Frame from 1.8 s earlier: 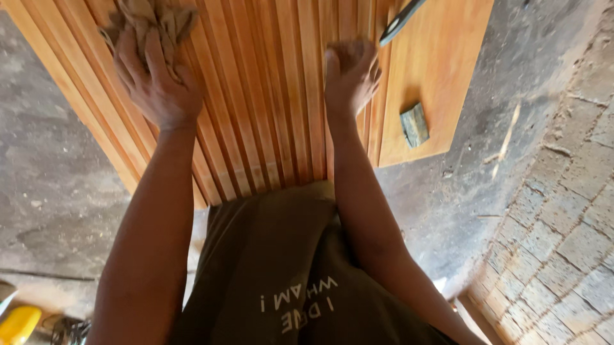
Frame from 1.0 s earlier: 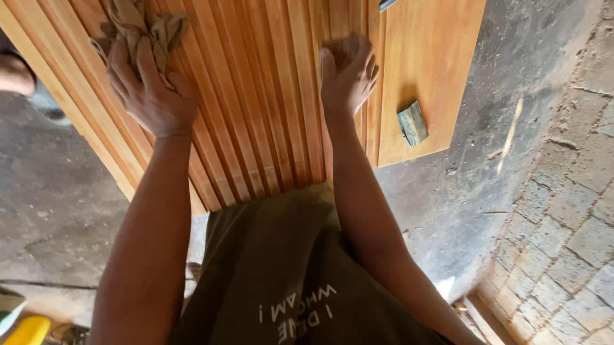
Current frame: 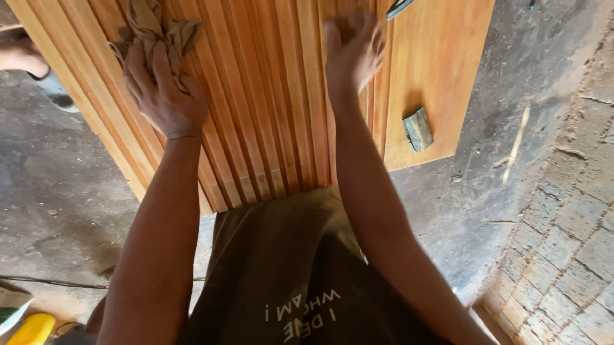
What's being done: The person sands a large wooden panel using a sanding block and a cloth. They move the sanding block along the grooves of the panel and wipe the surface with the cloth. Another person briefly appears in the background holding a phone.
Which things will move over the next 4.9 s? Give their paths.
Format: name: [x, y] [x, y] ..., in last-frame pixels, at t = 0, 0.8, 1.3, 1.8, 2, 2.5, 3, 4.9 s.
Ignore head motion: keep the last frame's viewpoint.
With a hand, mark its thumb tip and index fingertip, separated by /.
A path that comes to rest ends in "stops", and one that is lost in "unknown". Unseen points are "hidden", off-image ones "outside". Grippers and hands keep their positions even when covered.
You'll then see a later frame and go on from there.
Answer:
crumpled brown cloth: [155, 40] [147, 28] [144, 29] [146, 30] [144, 29] [156, 36] [158, 59] hidden
brown square sanding pad: [347, 29] [343, 48] [345, 41] [343, 38] [339, 1] [341, 25] [343, 46] [376, 195]
left hand: [171, 69]/[156, 40] [181, 50]/[154, 24] [177, 52]/[152, 28] [178, 50]/[152, 28] [176, 47]/[145, 21] [178, 62]/[160, 32] [169, 67]/[151, 30] unknown
right hand: [324, 21]/[376, 3] [324, 42]/[355, 32] [323, 37]/[351, 28] [321, 35]/[352, 22] outside [322, 29]/[363, 7] [326, 31]/[367, 17] [374, 194]/[382, 192]

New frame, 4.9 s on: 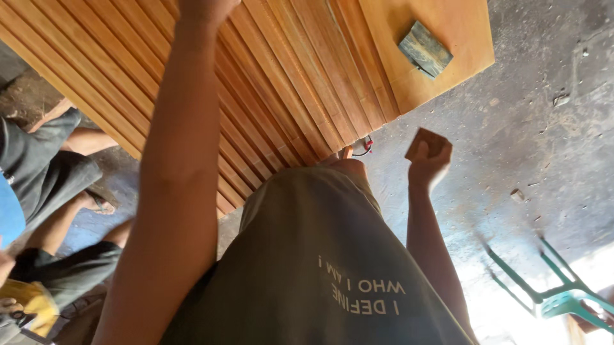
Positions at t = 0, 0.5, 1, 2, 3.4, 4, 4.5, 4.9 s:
crumpled brown cloth: hidden [370, 184] [294, 40] [262, 106] [262, 106] [262, 106] [251, 91] [249, 83]
brown square sanding pad: [426, 146] [423, 181] [407, 174] [349, 123] [316, 102] [330, 121] [359, 100] [355, 94]
right hand: [423, 146]/[433, 140] [423, 181]/[433, 178] [410, 173]/[425, 164] [346, 103]/[326, 112] [327, 108]/[308, 100] [345, 129]/[334, 111] [342, 114]/[346, 83] [338, 96]/[341, 68]

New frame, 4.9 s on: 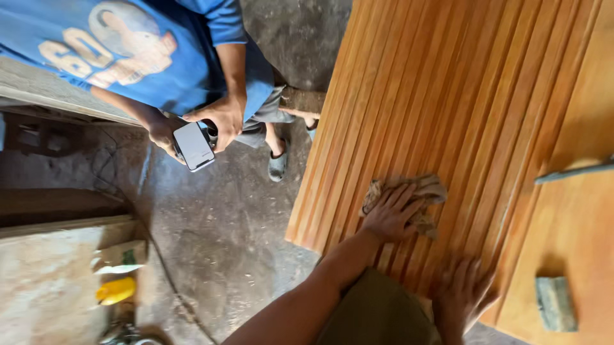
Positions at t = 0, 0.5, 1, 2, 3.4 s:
brown square sanding pad: [459, 276] [474, 276] [475, 266] [488, 214] [499, 192]
right hand: [443, 264]/[464, 250] [450, 263]/[468, 246] [456, 256]/[483, 238] [466, 226]/[490, 209] [474, 203]/[499, 184]

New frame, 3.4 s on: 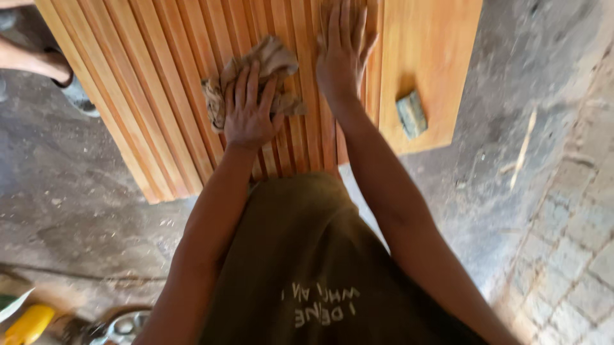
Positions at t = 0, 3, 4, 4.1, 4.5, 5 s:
crumpled brown cloth: [253, 84] [259, 105] [256, 80] [257, 83] [256, 87] [255, 81]
brown square sanding pad: [341, 19] [339, 57] [339, 53] [339, 58] [336, 72] [333, 64]
right hand: [321, 46]/[338, 10] [455, 23]/outside [302, 81]/[330, 43] [302, 79]/[331, 41] [303, 94]/[333, 54] [304, 83]/[330, 47]

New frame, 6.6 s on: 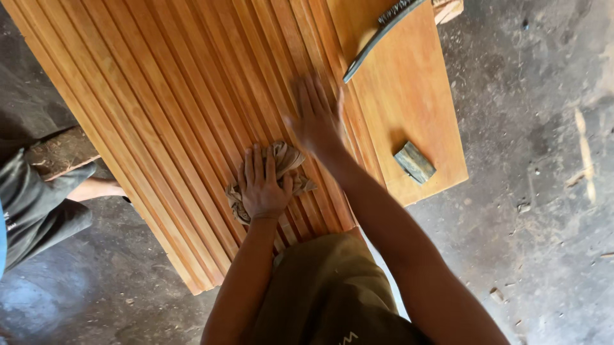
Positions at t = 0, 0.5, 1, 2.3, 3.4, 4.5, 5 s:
brown square sanding pad: [308, 92] [310, 92] [337, 156] [356, 97] [328, 50] [327, 72] [327, 72]
dark-handled wire brush: [382, 33] [382, 33] [382, 33] [217, 44] [179, 87] stops
left hand: [286, 172]/[268, 148] [287, 171]/[270, 149] [287, 171]/[270, 147] [231, 84]/[222, 84] [280, 87]/[250, 70] stops
right hand: [290, 123]/[306, 88] [285, 120]/[303, 83] [338, 166]/[339, 154] [352, 101]/[358, 104] [316, 63]/[345, 45] [335, 73]/[358, 64] [381, 42]/[408, 8]

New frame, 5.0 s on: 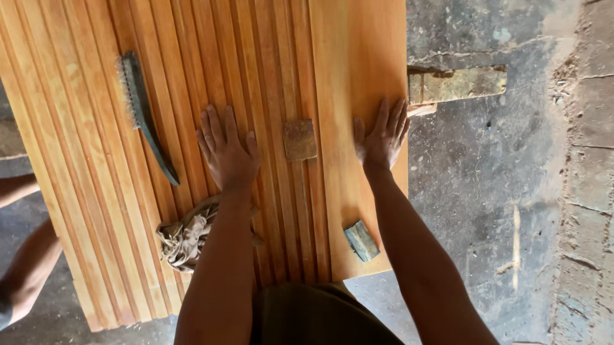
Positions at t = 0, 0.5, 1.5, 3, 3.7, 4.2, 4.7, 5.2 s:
brown square sanding pad: [299, 140] [299, 140] [292, 127] [280, 50] [282, 53] [267, 48] [239, 53] [270, 73]
left hand: [250, 132]/[227, 107] [298, 150]/[277, 123] [317, 138]/[288, 111] [314, 81]/[277, 49] [275, 58]/[260, 30] [277, 74]/[255, 37] [227, 80]/[235, 73] [280, 67]/[247, 63]
right hand: [359, 119]/[389, 99] [357, 114]/[388, 92] [346, 108]/[376, 85] [358, 119]/[389, 96] stops

